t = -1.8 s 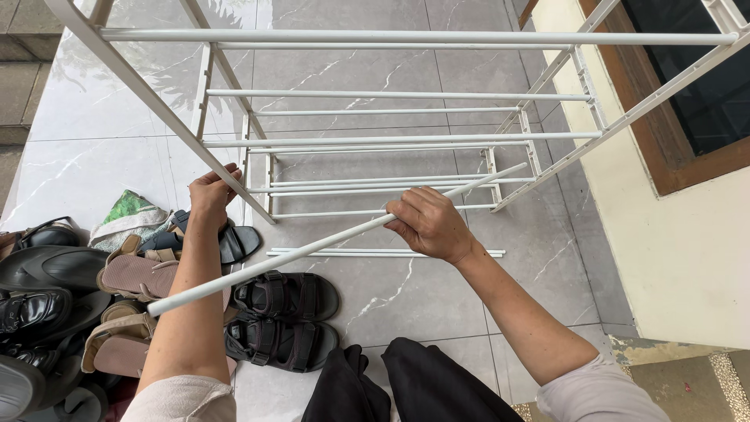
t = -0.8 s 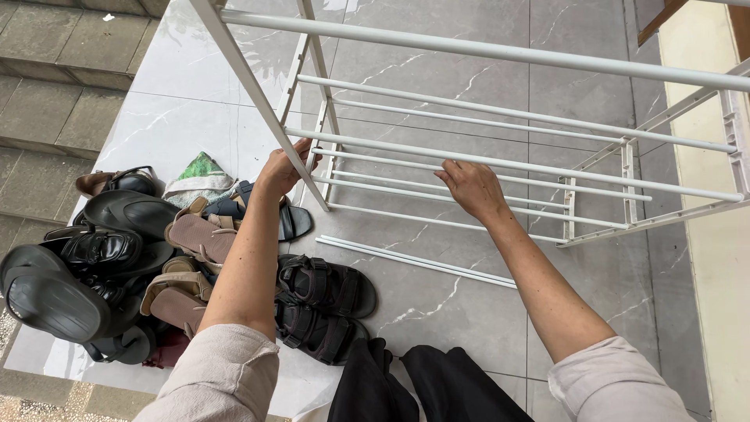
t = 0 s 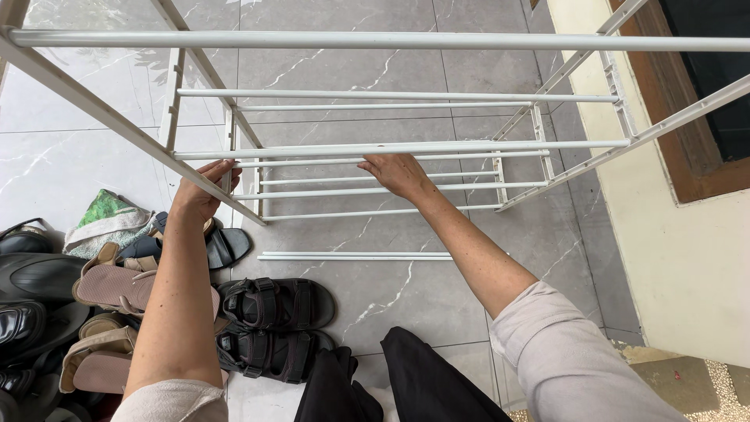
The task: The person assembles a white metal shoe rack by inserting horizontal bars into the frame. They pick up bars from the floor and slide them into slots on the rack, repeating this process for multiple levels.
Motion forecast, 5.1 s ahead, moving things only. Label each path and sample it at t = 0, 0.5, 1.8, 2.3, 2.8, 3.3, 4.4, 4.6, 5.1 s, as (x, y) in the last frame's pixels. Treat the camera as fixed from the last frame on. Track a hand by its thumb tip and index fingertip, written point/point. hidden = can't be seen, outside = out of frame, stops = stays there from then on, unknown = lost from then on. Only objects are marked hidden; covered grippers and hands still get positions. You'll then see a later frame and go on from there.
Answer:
white metal bar: (393, 158) (389, 159) (389, 159) (397, 155) (390, 157) (397, 144) stops
white metal bar: (373, 254) (373, 254) (373, 254) (373, 254) (373, 254) (386, 253) (414, 250) (408, 263) (429, 202)
left hand: (229, 161)/(232, 162) (229, 162)/(231, 162) (232, 162)/(233, 164) (228, 155)/(234, 162) (197, 160)/(200, 159) (219, 235)/(208, 230) (238, 226)/(232, 208) (174, 204)/(194, 184) (127, 138)/(133, 127)
right hand: (359, 165)/(373, 171) (358, 166)/(371, 172) (372, 163)/(386, 167) (382, 159)/(384, 153) (384, 163)/(385, 153) (388, 251)/(385, 242) (422, 252)/(432, 246) (438, 252)/(451, 238) (458, 179)/(477, 164)

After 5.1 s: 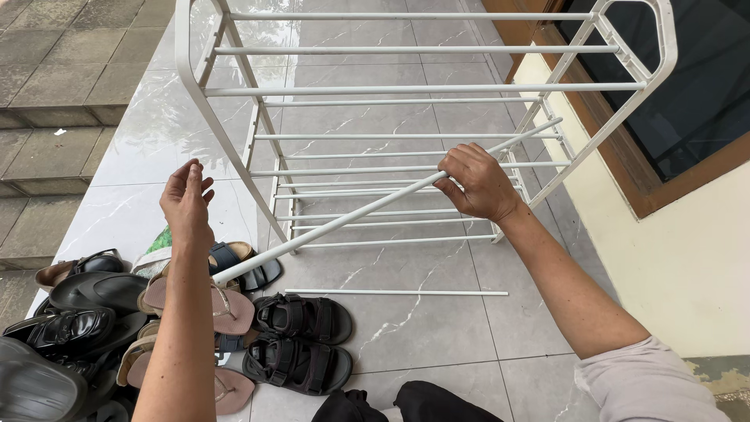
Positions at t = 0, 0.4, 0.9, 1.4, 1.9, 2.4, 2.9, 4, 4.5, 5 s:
white metal bar: (404, 192) (421, 163) (399, 137) (379, 136) (384, 138) (394, 139) (402, 130) (388, 130) (395, 128) (398, 129)
left hand: (195, 168)/(198, 163) (196, 141)/(208, 139) (224, 129)/(226, 128) (228, 127)/(232, 121) (228, 126)/(233, 118) (232, 127)/(239, 121) (227, 119)/(245, 126) (231, 134)/(232, 133) (225, 125)/(238, 132) (228, 124)/(237, 132)
right hand: (428, 184)/(442, 175) (431, 161)/(451, 159) (421, 137)/(440, 139) (393, 140)/(414, 144) (392, 142)/(414, 147) (391, 144)/(410, 147) (383, 134)/(404, 142) (376, 130)/(386, 138) (378, 131)/(390, 141) (381, 131)/(391, 142)

